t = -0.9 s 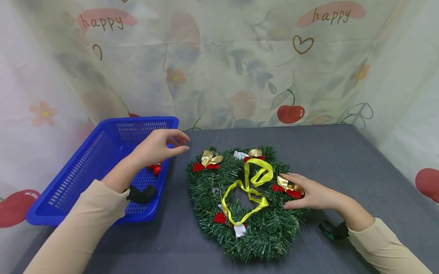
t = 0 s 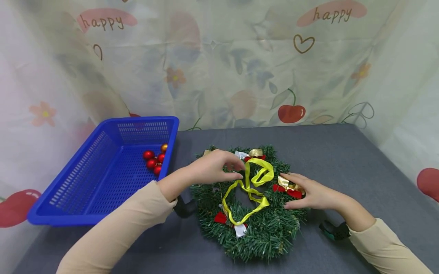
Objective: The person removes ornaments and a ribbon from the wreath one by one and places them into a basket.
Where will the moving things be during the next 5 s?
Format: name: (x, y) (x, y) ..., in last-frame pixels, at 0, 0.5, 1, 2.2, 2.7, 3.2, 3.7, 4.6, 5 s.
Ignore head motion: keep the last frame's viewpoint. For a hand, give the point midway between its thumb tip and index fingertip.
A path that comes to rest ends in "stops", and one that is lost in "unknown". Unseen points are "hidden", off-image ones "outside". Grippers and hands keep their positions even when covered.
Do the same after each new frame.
yellow ribbon: (248, 188) (248, 188) (249, 190) (246, 194) (246, 193) (248, 190) (246, 186) (233, 163) (222, 156)
left hand: (243, 173) (254, 180) (254, 185) (228, 186) (230, 188) (235, 182) (237, 166) (221, 135) (209, 124)

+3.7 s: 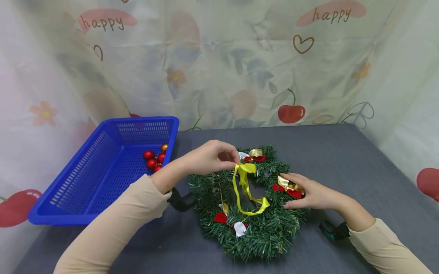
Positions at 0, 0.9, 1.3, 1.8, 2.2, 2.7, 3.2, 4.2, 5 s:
yellow ribbon: (246, 186) (232, 163) (221, 156) (209, 148) (198, 142) (175, 130) (152, 121) (134, 127) (143, 149)
left hand: (236, 166) (221, 135) (209, 124) (194, 117) (181, 111) (158, 100) (131, 91) (110, 105) (131, 129)

